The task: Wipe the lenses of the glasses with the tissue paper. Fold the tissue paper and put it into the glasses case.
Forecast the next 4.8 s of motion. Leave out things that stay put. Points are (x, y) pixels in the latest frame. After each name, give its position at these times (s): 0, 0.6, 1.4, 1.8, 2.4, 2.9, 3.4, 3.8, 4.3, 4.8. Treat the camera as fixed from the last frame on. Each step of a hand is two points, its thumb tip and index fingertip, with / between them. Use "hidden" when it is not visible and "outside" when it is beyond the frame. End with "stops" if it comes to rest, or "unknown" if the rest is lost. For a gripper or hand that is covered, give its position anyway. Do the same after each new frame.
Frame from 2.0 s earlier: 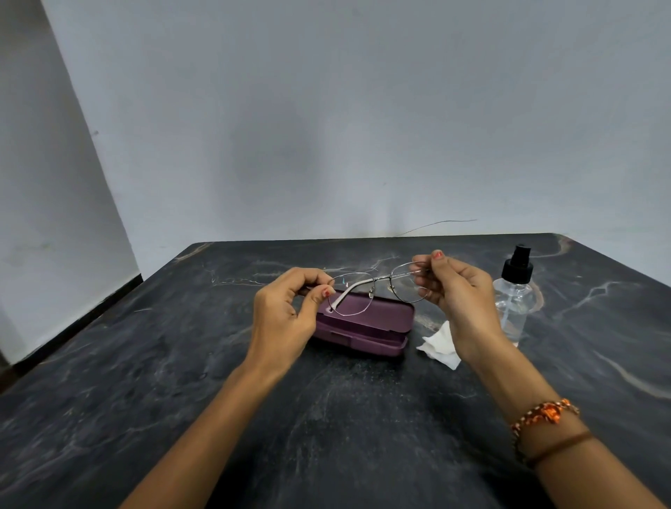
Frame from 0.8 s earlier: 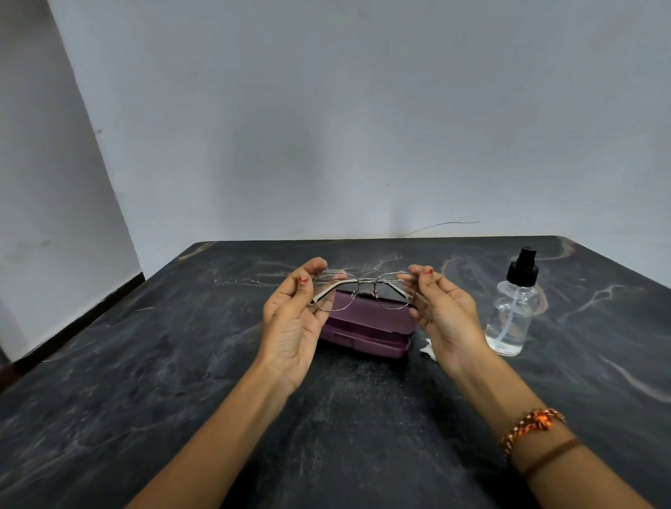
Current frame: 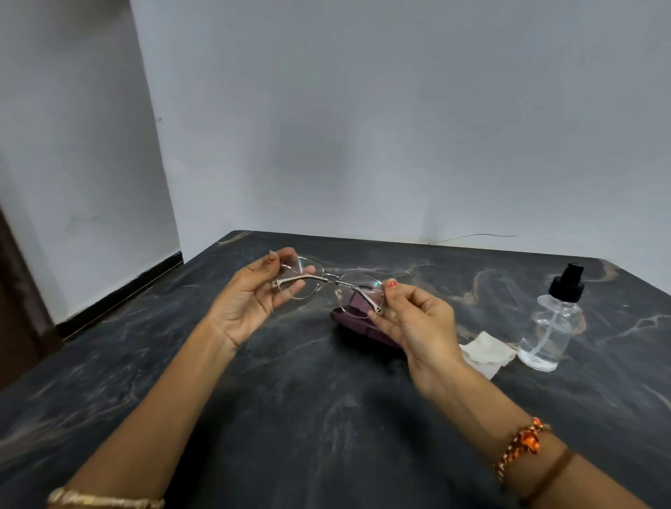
metal-framed glasses: (330, 285) (283, 336) (278, 347) stops
white tissue paper: (486, 354) (486, 354) (486, 354) (486, 354) (486, 354) (486, 354) (488, 355) (500, 343) (487, 307) (467, 302)
left hand: (284, 263)/(297, 255) (243, 319)/(252, 309) (246, 312)/(248, 310) (250, 303)/(248, 307) (356, 270)/(362, 262) (453, 323)/(452, 318) (432, 320)/(437, 311) (426, 309)/(430, 305) (431, 302)/(442, 309) (428, 297)/(447, 302)
right hand: (382, 280)/(378, 290) (325, 328)/(322, 331) (313, 331)/(318, 324) (317, 329)/(318, 321) (442, 300)/(436, 287) (482, 323)/(476, 304) (486, 337)/(486, 332) (486, 315)/(480, 311) (472, 295)/(472, 293) (432, 316)/(430, 291)

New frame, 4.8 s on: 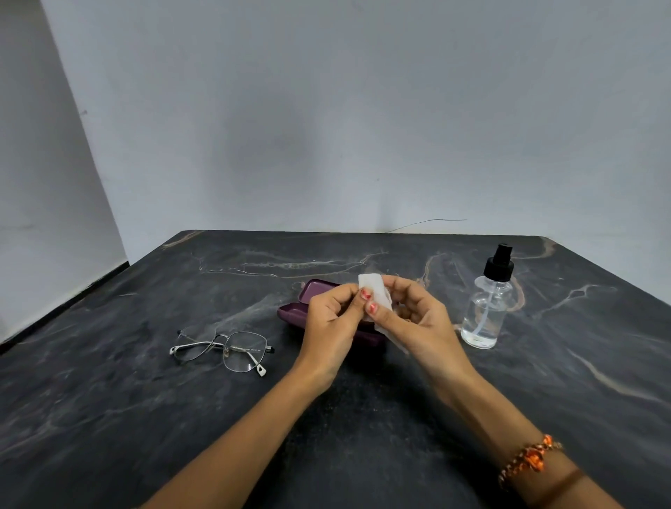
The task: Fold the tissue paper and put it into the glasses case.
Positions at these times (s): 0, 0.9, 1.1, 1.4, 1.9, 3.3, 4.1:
white tissue paper: (375, 294) (359, 301) (356, 300) (344, 323) (350, 331) (361, 340) (359, 342)
purple glasses case: (312, 304) (312, 304) (312, 304) (354, 310) (359, 314) (366, 320) (367, 322)
left hand: (368, 287)/(385, 291) (316, 261)/(322, 272) (307, 259)/(314, 276) (305, 275)/(309, 296) (307, 286)/(307, 306) (323, 310)/(314, 311) (335, 317)/(323, 311)
right hand: (368, 307)/(370, 282) (375, 313)/(373, 321) (377, 312)/(377, 320) (361, 336)/(363, 340) (372, 331)/(369, 339) (396, 327)/(400, 338) (393, 340)/(389, 342)

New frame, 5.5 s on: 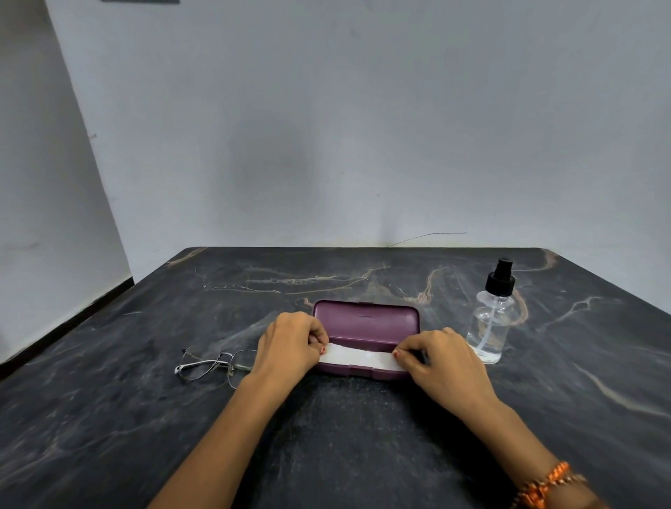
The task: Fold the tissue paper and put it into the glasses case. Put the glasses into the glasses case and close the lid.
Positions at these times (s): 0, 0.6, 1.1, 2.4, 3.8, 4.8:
metal-framed glasses: (221, 366) (221, 366) (221, 366) (229, 369) (361, 322) (370, 336)
left hand: (318, 340)/(329, 340) (327, 319)/(328, 322) (279, 274)/(278, 255) (202, 335)/(191, 351) (312, 321)/(318, 319) (322, 334)/(327, 331)
right hand: (396, 341)/(387, 346) (385, 335)/(387, 347) (360, 342)/(363, 301) (271, 406)/(276, 374) (418, 302)/(410, 296) (418, 328)/(409, 324)

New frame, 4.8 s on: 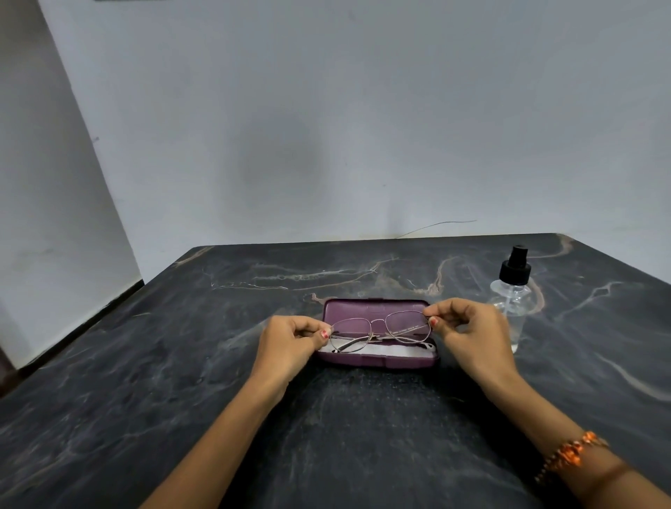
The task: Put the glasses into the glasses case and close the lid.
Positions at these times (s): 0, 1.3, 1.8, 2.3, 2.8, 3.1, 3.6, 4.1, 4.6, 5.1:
metal-framed glasses: (380, 331) (377, 342) (377, 339) (376, 345) (376, 345) (376, 345) (376, 345) hidden hidden hidden
left hand: (331, 330)/(335, 326) (335, 333)/(336, 320) (332, 328)/(333, 319) (333, 335)/(332, 315) (335, 332)/(317, 287) (354, 337)/(323, 278) (364, 365)/(347, 290) (363, 363)/(358, 315) (368, 364)/(365, 307) (364, 360)/(366, 308)
right hand: (429, 320)/(420, 317) (434, 332)/(415, 328) (422, 319)/(422, 303) (402, 337)/(419, 283) (399, 383)/(409, 289) (397, 374)/(409, 294) (395, 373)/(397, 310) (392, 368)/(385, 326) (378, 364)/(369, 309) (377, 363)/(371, 307)

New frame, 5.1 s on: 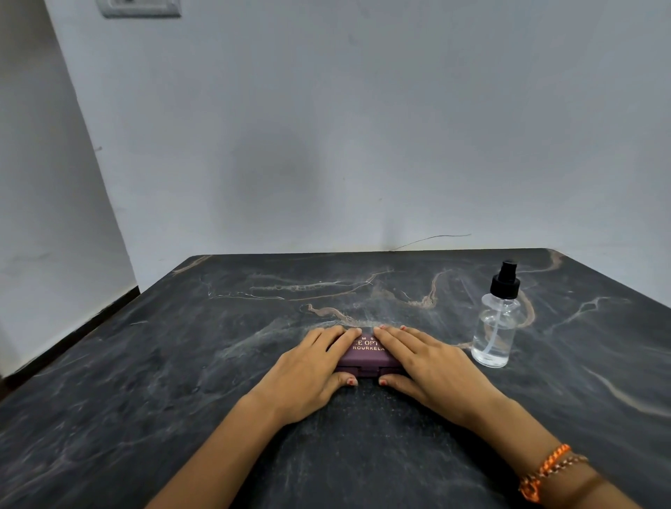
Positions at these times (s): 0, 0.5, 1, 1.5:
left hand: (359, 371)/(362, 319) (358, 368)/(362, 319) (360, 371)/(354, 315) (342, 346)/(334, 309)

